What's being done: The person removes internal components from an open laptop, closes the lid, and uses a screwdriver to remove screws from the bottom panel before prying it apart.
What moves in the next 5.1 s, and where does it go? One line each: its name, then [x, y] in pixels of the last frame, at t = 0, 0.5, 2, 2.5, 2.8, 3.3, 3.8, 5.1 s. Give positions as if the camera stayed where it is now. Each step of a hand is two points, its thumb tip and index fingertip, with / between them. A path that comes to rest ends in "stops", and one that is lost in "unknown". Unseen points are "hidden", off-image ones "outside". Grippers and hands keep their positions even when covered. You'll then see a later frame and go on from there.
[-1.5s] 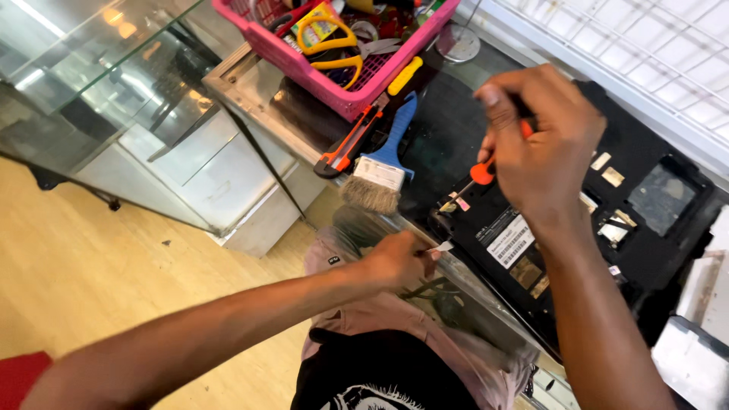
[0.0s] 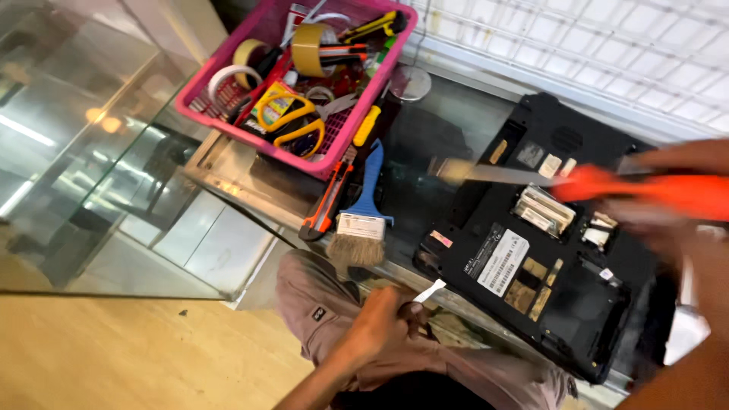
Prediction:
orange-handled screwdriver: [583, 183] [590, 308] [401, 313] stops
flat metal pry tool: [428, 293] [428, 298] hidden [383, 318] [383, 319] [386, 316] [385, 315] [385, 323]
yellow and black screwdriver: hidden hidden hidden hidden hidden [367, 29] [266, 97] [347, 329]
left hand: [410, 310]/[418, 325] [406, 321]/[416, 312] [343, 76]/[345, 82] [346, 76]/[347, 74] [339, 91]/[350, 80] [353, 24]/[364, 26] [260, 133]/[274, 135] [365, 322]/[388, 315]
right hand: [629, 216]/[611, 208] [519, 334]/[543, 325] [391, 302]/[398, 298] [386, 304]/[395, 299] [401, 305]/[395, 303] [412, 311]/[398, 300] [425, 309]/[404, 302] [431, 324]/[405, 308]

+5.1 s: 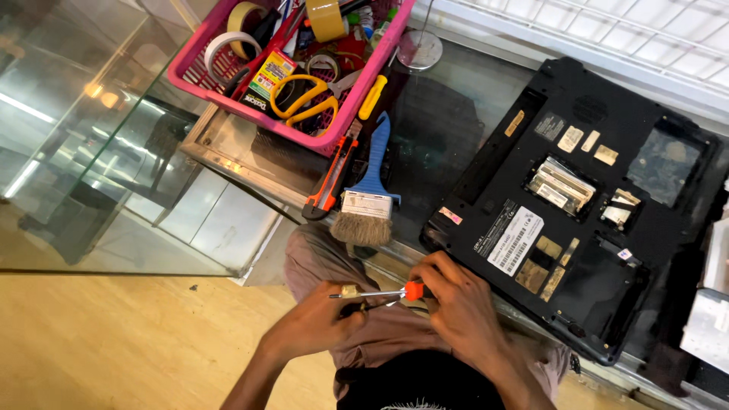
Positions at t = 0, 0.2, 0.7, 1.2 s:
left hand: [374, 302]/[398, 294] [356, 310]/[371, 299] [365, 308]/[368, 298] [378, 304]/[366, 303]

